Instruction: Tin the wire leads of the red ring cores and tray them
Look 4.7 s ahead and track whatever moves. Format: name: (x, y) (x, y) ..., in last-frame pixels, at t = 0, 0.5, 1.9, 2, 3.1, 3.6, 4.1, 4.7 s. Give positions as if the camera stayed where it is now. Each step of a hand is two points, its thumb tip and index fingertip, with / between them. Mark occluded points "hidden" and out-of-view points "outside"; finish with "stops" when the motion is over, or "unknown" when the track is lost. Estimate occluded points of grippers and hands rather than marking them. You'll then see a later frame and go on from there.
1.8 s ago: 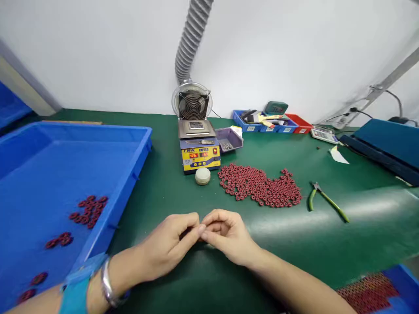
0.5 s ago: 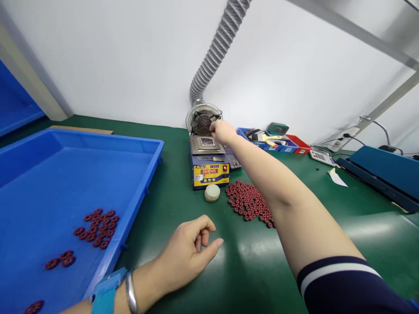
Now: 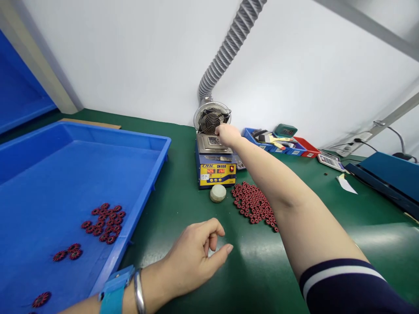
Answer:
red ring core with wire leads: (217, 133) (219, 131) (235, 247) (233, 249) (231, 254) (230, 246) (232, 246) (233, 253)
left hand: (229, 247)/(223, 243) (228, 243)/(223, 239) (230, 238)/(223, 245) (228, 236)/(221, 243) (232, 242)/(225, 247) (235, 252)/(225, 247) (231, 237)/(222, 243) (245, 260)/(230, 262)
right hand: (220, 136)/(216, 137) (221, 132)/(218, 130) (228, 263)/(234, 234) (226, 267)/(231, 234) (231, 262)/(231, 253) (226, 259)/(229, 234) (225, 261)/(230, 242) (233, 262)/(232, 255)

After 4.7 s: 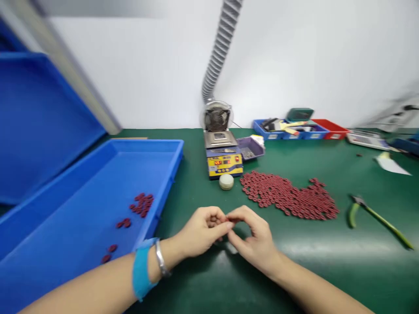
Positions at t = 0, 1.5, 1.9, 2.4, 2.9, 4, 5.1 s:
red ring core with wire leads: hidden (260, 209) (252, 219) (230, 226) (234, 223) (236, 208) (218, 130)
left hand: (237, 225)/(227, 229) (220, 241)/(217, 214) (227, 235)/(223, 216) (234, 234)/(220, 236) (222, 207)/(215, 223) (213, 196)/(212, 202) (225, 223)/(223, 217)
right hand: (230, 228)/(227, 222) (263, 217)/(264, 212) (254, 231)/(255, 218) (230, 234)/(231, 228) (228, 231)/(233, 225) (233, 214)/(234, 206) (221, 133)/(217, 131)

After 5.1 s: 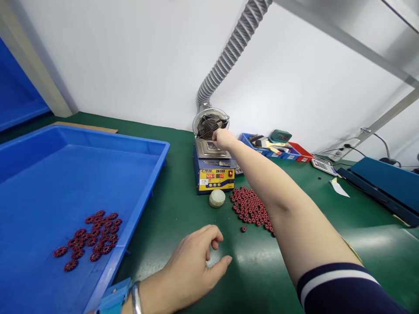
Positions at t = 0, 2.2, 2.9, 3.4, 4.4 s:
red ring core with wire leads: (244, 229) (235, 231) (224, 136) (214, 136) (223, 166)
left hand: (226, 258)/(223, 249) (218, 271)/(206, 243) (223, 243)/(217, 232) (221, 254)/(218, 240) (226, 232)/(220, 218)
right hand: (217, 144)/(213, 141) (241, 240)/(240, 232) (225, 138)/(222, 136) (218, 140)/(213, 138) (223, 168)/(222, 167)

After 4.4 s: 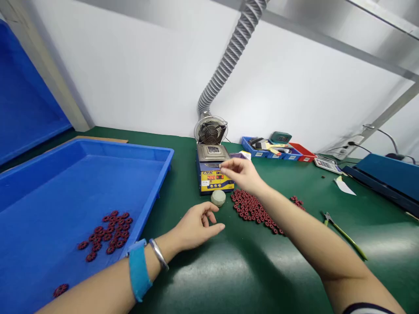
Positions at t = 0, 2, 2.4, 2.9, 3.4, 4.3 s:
red ring core with wire leads: hidden (273, 230) (251, 210) (228, 150) (216, 143) (216, 140)
right hand: (220, 169)/(219, 168) (273, 234)/(273, 233) (254, 213)/(250, 208) (228, 151)/(230, 150) (216, 144)/(216, 140) (216, 143)/(218, 143)

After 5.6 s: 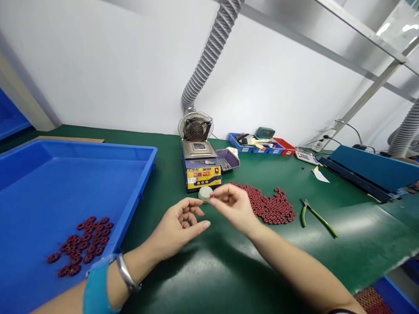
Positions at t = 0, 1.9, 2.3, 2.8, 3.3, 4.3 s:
red ring core with wire leads: hidden (262, 228) (219, 237) (224, 236) (213, 156) (199, 140)
right hand: (211, 199)/(215, 195) (264, 232)/(263, 229) (221, 243)/(219, 241) (223, 241)/(223, 235) (212, 158)/(210, 155) (201, 143)/(198, 141)

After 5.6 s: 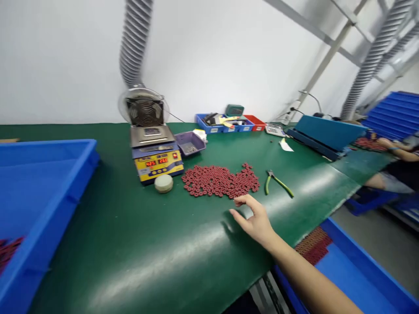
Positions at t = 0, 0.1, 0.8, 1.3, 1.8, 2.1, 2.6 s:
red ring core with wire leads: hidden hidden (248, 193) (193, 167) (152, 120) (149, 123) (148, 125)
right hand: (234, 211)/(235, 205) (246, 208)/(247, 202) (248, 195)/(248, 194) (193, 169)/(195, 168) (154, 121)/(154, 123) (150, 123)/(151, 121) (148, 125)/(149, 124)

